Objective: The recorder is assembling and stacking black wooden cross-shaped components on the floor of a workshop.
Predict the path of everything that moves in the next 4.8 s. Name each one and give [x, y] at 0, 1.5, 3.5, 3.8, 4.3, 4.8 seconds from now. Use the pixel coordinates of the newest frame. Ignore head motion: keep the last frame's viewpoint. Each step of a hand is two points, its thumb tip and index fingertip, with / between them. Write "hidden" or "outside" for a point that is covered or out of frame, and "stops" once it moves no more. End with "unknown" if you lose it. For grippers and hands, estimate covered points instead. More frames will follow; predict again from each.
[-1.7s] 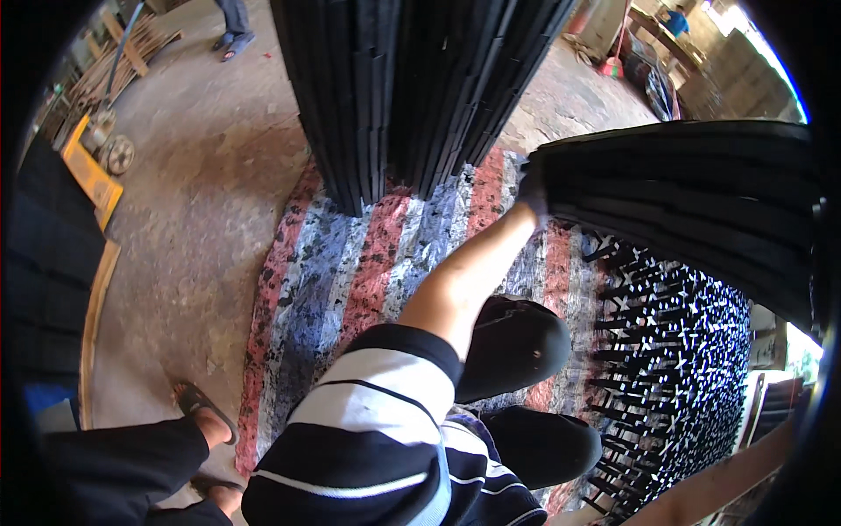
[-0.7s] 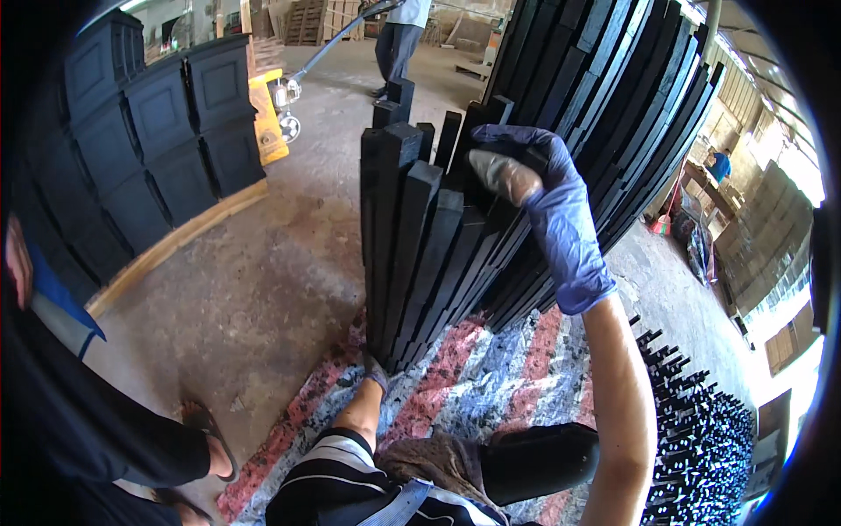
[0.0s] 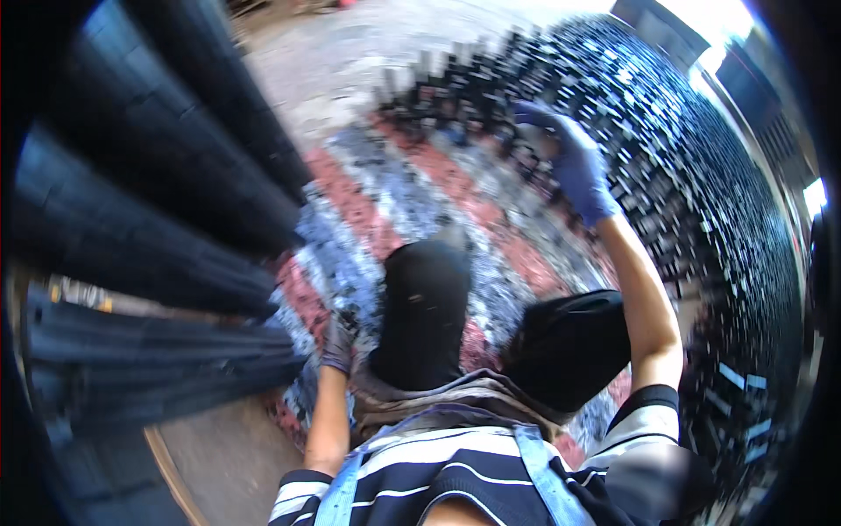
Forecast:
round stack of black wooden cross stands: hidden [582, 236] [520, 233] [528, 229] stops
black wooden cross stand: hidden hidden [564, 203] [533, 218] [525, 229] [528, 226]
black wooden cross stand: hidden hidden [552, 142] [552, 142] [552, 142] [586, 157]
left hand: [336, 308]/[346, 305] [567, 217]/[570, 208] [498, 241]/[495, 219] [494, 244]/[494, 216] [501, 247]/[506, 207] [508, 244]/[505, 206]
right hand: [535, 131]/[525, 111] [678, 317]/[684, 311] [616, 228]/[623, 214] [558, 241]/[561, 224] [566, 165]/[584, 132] [621, 186]/[622, 180]

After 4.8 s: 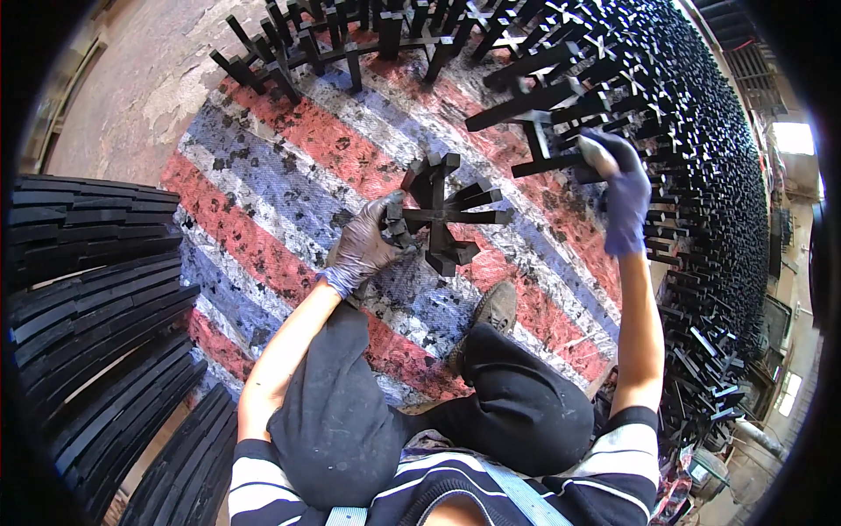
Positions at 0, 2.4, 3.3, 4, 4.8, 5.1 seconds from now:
round stack of black wooden cross stands: [439, 216] [444, 215] [447, 213] [439, 212] [445, 210] [426, 205]
black wooden cross stand: hidden [559, 207] [447, 212] [439, 211] hidden hidden
black wooden cross stand: hidden hidden [601, 157] [607, 196] [476, 211] [428, 199]
left hand: [414, 248]/[399, 192] [420, 236]/[408, 186] [410, 253]/[395, 158] [402, 245]/[385, 180] [387, 227]/[362, 152] [372, 234]/[365, 172]
right hand: [590, 151]/[590, 139] [629, 276]/[633, 257] [533, 212]/[558, 160] [631, 234]/[636, 219] [522, 241]/[518, 209] [562, 210]/[596, 166]

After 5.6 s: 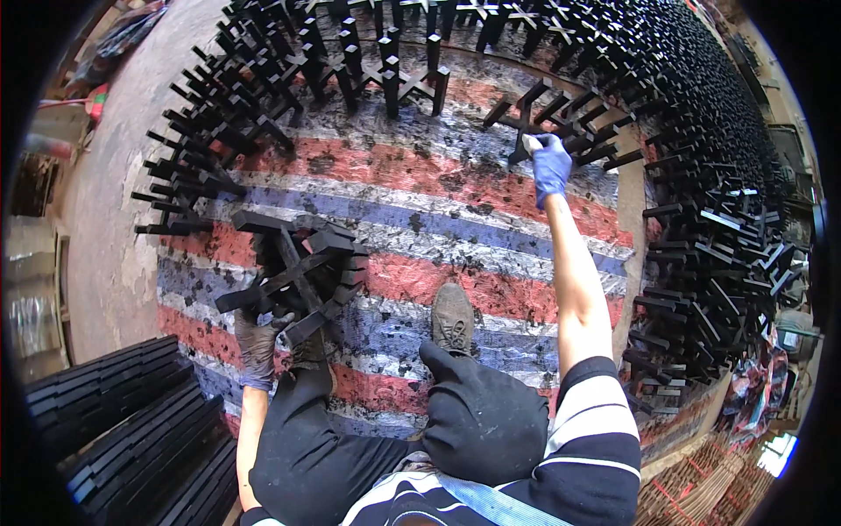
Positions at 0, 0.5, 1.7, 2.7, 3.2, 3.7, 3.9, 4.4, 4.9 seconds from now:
round stack of black wooden cross stands: [306, 270] [310, 256] [296, 271] [312, 268] [289, 281] [274, 281] [289, 280] [291, 272] [298, 268]
black wooden cross stand: [522, 121] [296, 244] [277, 277] hidden hidden hidden hidden hidden hidden
black wooden cross stand: hidden hidden [572, 128] [260, 302] [276, 286] [251, 289] [272, 283] [288, 269] hidden
black wooden cross stand: hidden hidden [610, 144] [610, 144] [610, 144] [610, 144] [603, 134] [404, 173] [148, 457]
left hand: [291, 315]/[257, 283] [303, 300]/[268, 274] [260, 317]/[238, 284] [301, 322]/[248, 277] [279, 318]/[245, 270] [238, 334]/[216, 304] [260, 325]/[238, 299] [274, 325]/[242, 286] [289, 323]/[246, 262]
right hand: [531, 137]/[539, 141] [436, 232]/[426, 204] [560, 132]/[607, 120] [342, 299]/[307, 283] [338, 283]/[292, 254] [578, 137]/[623, 125] [595, 144]/[606, 140] [576, 159]/[560, 139] [327, 322]/[285, 315]

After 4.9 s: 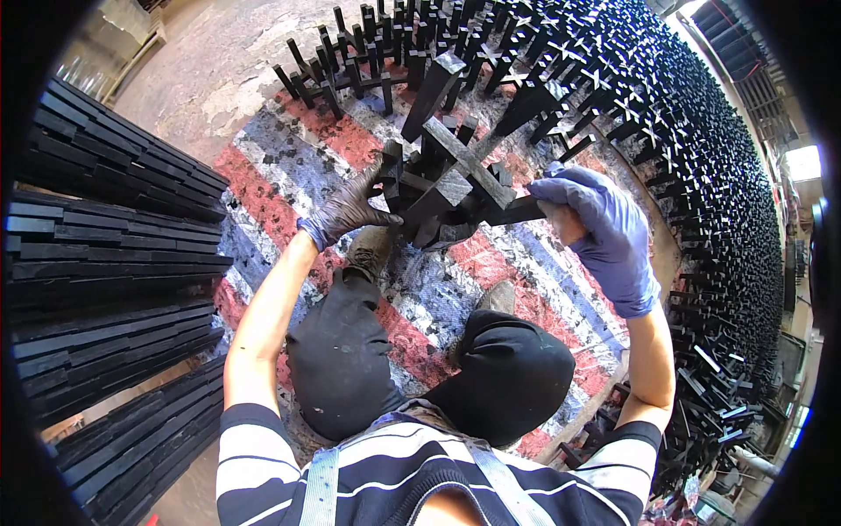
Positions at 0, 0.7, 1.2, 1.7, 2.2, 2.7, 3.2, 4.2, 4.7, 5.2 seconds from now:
round stack of black wooden cross stands: [440, 191] [429, 199] [406, 218] [436, 196] [439, 187] [441, 195] [490, 190] hidden hidden hidden
black wooden cross stand: [468, 162] [433, 192] [413, 214] [439, 192] hidden hidden hidden hidden hidden hidden
black wooden cross stand: hidden [561, 115] [565, 134] [593, 127] [438, 177] [441, 191] hidden hidden hidden hidden
left hand: [401, 225]/[396, 158] [376, 229]/[383, 169] [357, 242]/[365, 208] [391, 232]/[381, 170] [401, 233]/[392, 163] [386, 247]/[369, 177] [430, 244]/[422, 197] unknown
right hand: [551, 211]/[544, 188] [526, 194]/[520, 151] [568, 152]/[591, 139] [652, 168]/[653, 153] [496, 207]/[502, 175] [536, 193]/[562, 141] [503, 259]/[501, 250] unknown

